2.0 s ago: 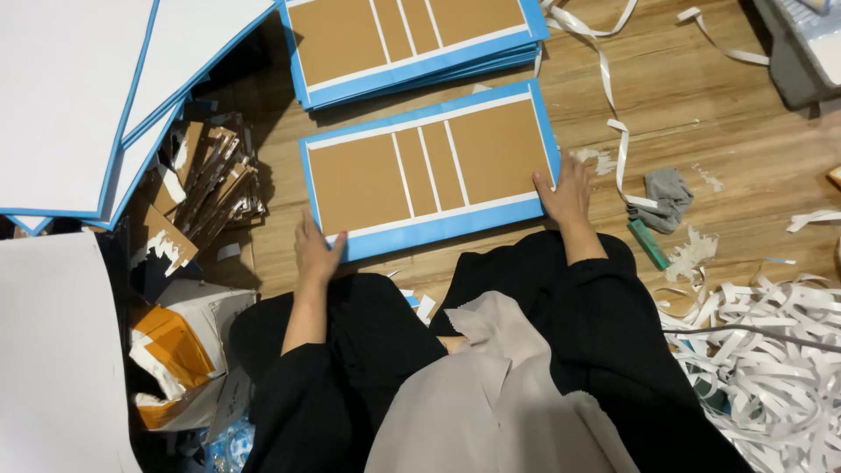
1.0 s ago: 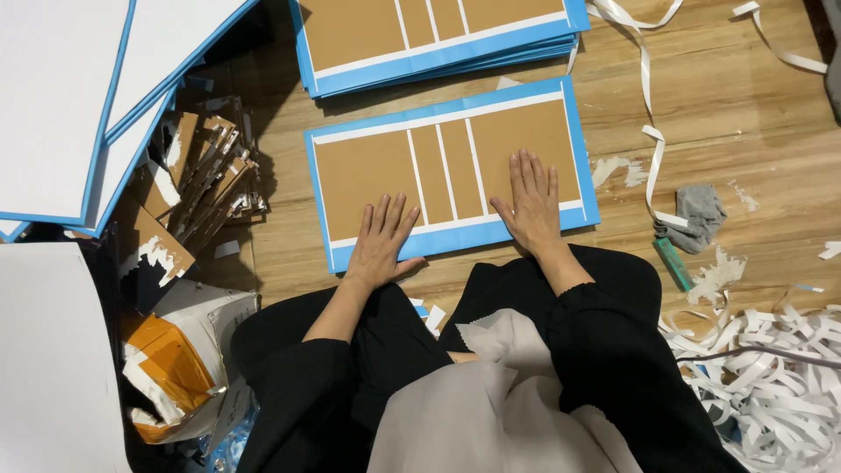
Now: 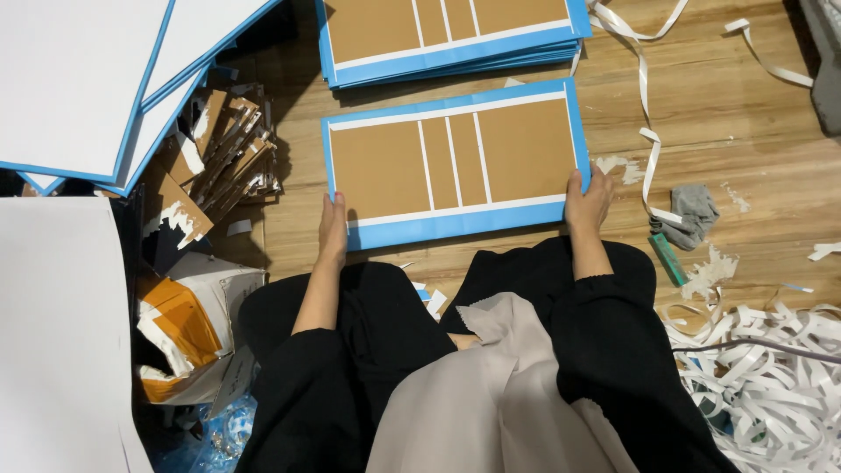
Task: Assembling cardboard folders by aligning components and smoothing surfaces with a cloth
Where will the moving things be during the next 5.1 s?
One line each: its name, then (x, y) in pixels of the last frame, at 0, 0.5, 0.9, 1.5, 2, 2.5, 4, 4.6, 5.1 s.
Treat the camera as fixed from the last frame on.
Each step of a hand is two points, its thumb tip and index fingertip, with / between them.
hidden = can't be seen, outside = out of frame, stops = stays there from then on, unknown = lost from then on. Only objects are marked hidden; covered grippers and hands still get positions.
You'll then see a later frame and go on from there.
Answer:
left hand: (339, 192)/(325, 194) (341, 192)/(326, 195) (344, 192)/(327, 193) (353, 197)/(328, 192) (354, 198)/(328, 190) (354, 197)/(328, 192) (351, 196)/(327, 191) (353, 194)/(330, 189) (449, 244)/(444, 200)
right hand: (575, 172)/(592, 165) (576, 168)/(591, 162) (582, 165)/(591, 164) (587, 160)/(591, 161) (586, 160)/(592, 160) (584, 160)/(592, 161) (583, 163)/(592, 162) (581, 164)/(591, 163) (483, 206)/(500, 167)

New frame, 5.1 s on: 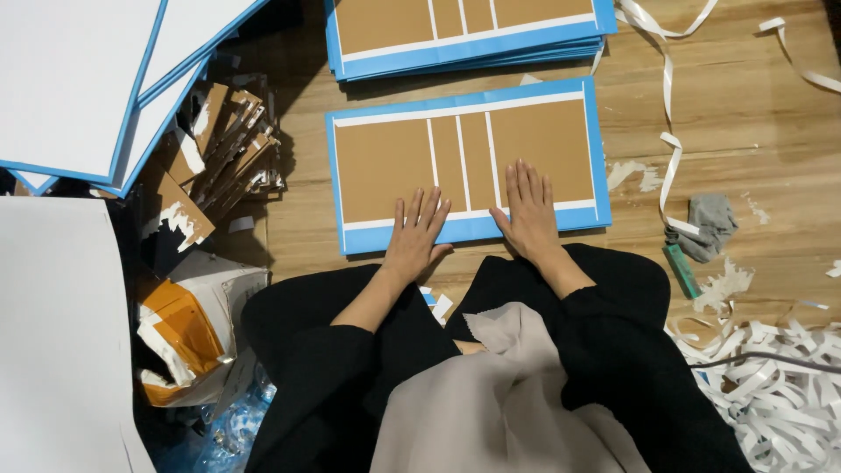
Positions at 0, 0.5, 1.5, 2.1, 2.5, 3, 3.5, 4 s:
stack of blue-edged brown cardboard covers: (465, 163) (465, 163) (465, 165) (461, 164) (455, 183) stops
stack of blue-edged brown cardboard covers: (464, 11) (464, 11) (464, 11) (464, 11) (464, 11) outside outside (467, 97)
right hand: (490, 207)/(509, 167) (531, 185)/(563, 154) (585, 166)/(607, 154) (585, 163)/(604, 153) (593, 67)/(612, 42) (585, 18)/(592, 21) (575, 40)/(594, 37) (600, 123)/(610, 124)

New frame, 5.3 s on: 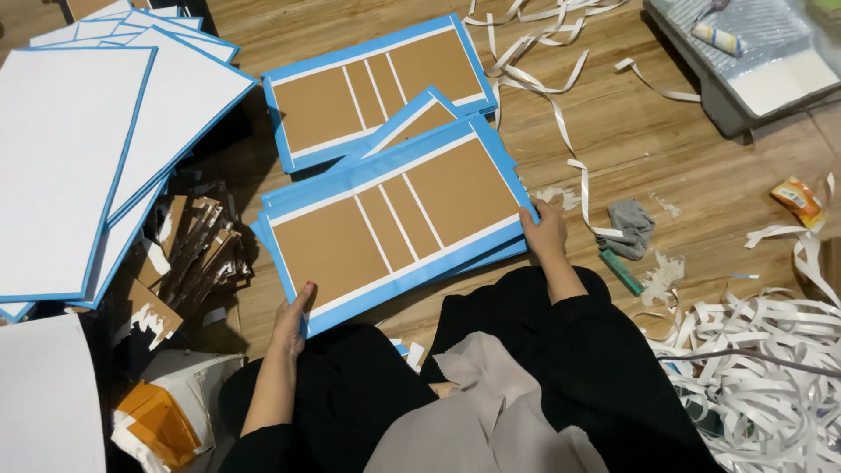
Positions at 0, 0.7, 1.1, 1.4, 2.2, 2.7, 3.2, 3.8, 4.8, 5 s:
stack of blue-edged brown cardboard covers: (398, 221) (412, 216) (451, 236) (433, 241) (426, 237) (432, 241) (430, 244) (428, 242) (420, 239) (421, 234)
left hand: (314, 279)/(308, 283) (322, 298)/(300, 284) (324, 315)/(312, 305) (308, 310)/(293, 301) (325, 287)/(303, 276) (319, 300)/(311, 292) stops
right hand: (523, 209)/(530, 202) (520, 199)/(537, 193) (561, 184)/(565, 176) (563, 190)/(570, 184) (527, 214)/(553, 185) (529, 238)/(547, 210) (524, 232)/(545, 213) (526, 233)/(550, 213) (520, 226)/(548, 210) (519, 229)/(545, 213)

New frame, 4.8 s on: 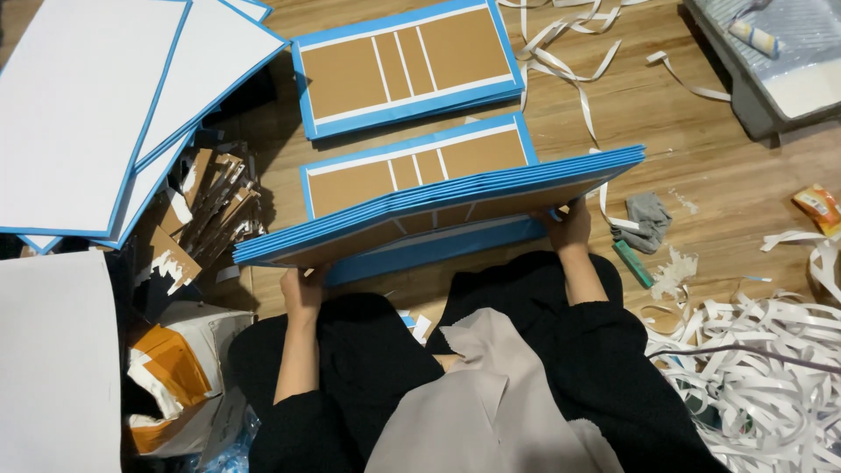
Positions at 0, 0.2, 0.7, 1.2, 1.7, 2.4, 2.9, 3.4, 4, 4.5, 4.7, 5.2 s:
stack of blue-edged brown cardboard covers: (435, 214) (436, 210) (431, 183) (427, 205) (430, 204) (431, 205) (427, 209) (430, 213) (442, 126) (440, 60) stops
left hand: (323, 261)/(317, 260) (328, 263)/(320, 259) (323, 252)/(313, 248) (336, 251)/(323, 269) (335, 253)/(312, 258) (333, 255)/(313, 258) (280, 179)/(266, 186) (319, 214)/(312, 242) (321, 137)/(317, 138) (258, 73)/(270, 113) (170, 106)/(210, 113) (231, 116)/(142, 71)
right hand: (535, 209)/(564, 196) (534, 213)/(561, 199) (534, 210)/(568, 185) (526, 229)/(551, 207) (534, 213)/(559, 192) (537, 210)/(561, 192) (543, 190)/(554, 196) (540, 164)/(560, 189) (550, 85)/(559, 91) (529, 59)/(555, 37) (516, 74)/(532, 51) (456, 196)/(455, 187)

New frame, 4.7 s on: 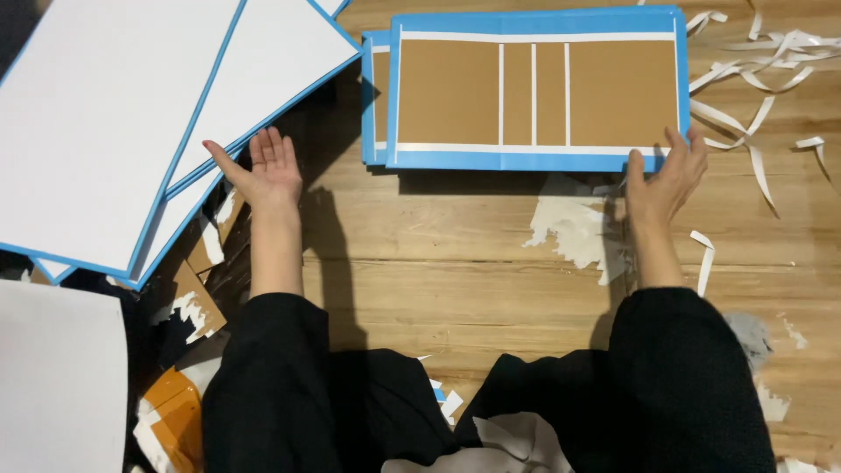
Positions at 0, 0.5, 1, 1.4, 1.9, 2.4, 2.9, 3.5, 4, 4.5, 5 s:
bunch of blue-edged white sheets: (108, 116) (108, 116) (97, 121) (202, 182) (509, 331) (494, 270) (553, 307) (521, 293) (501, 290) (499, 278) (492, 279)
bunch of blue-edged white sheets: hidden hidden hidden (81, 171) (81, 171) (81, 171) (81, 171) (81, 171) (81, 171) (81, 171) (48, 160)
left hand: (205, 145)/(253, 138) (278, 144)/(178, 82) (234, 146)/(181, 91) (254, 214)/(265, 171) (516, 415)/(543, 406) (362, 274)/(324, 270) (356, 281)/(345, 250) (386, 289)/(359, 264) (385, 276)/(349, 249) (220, 180)/(151, 139) (174, 153)/(149, 122)
right hand: (637, 154)/(670, 130) (524, 284)/(524, 273) (507, 290)/(501, 286) (528, 277)/(516, 273) (639, 336)/(646, 317) (620, 306)/(643, 276) (715, 383)/(756, 337) (630, 306)/(671, 279) (613, 288)/(662, 265) (607, 281)/(630, 267) (612, 287)/(619, 275)

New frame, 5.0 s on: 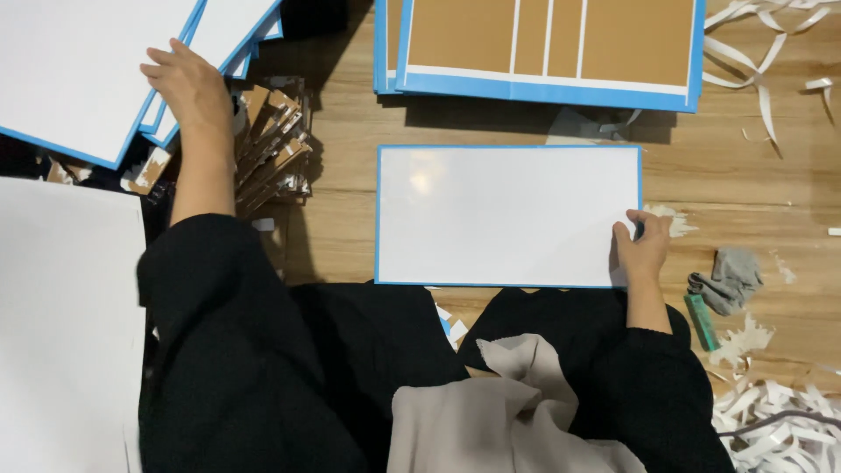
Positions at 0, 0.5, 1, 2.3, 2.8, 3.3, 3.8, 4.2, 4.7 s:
bunch of blue-edged white sheets: (507, 215) (525, 279) (525, 279) (525, 279) (525, 279) (525, 279) hidden hidden hidden
bunch of blue-edged white sheets: (81, 59) (302, 187) (429, 281) (552, 299) (616, 256) (563, 237) (517, 234) (530, 217) (538, 216)
left hand: (195, 76)/(171, 41) (341, 217)/(345, 185) (437, 437)/(429, 375) (409, 273)/(398, 262) (388, 230)/(358, 190) (408, 238)/(383, 213) (405, 244)/(376, 224) (408, 220)/(390, 203) (452, 271)/(398, 201)
right hand: (622, 226)/(630, 215) (597, 228)/(605, 220) (705, 262)/(687, 250) (661, 263)/(670, 262) (734, 248)/(750, 222) (661, 244)/(697, 220) (618, 230)/(649, 225) (628, 220)/(656, 218) (628, 218)/(660, 214)

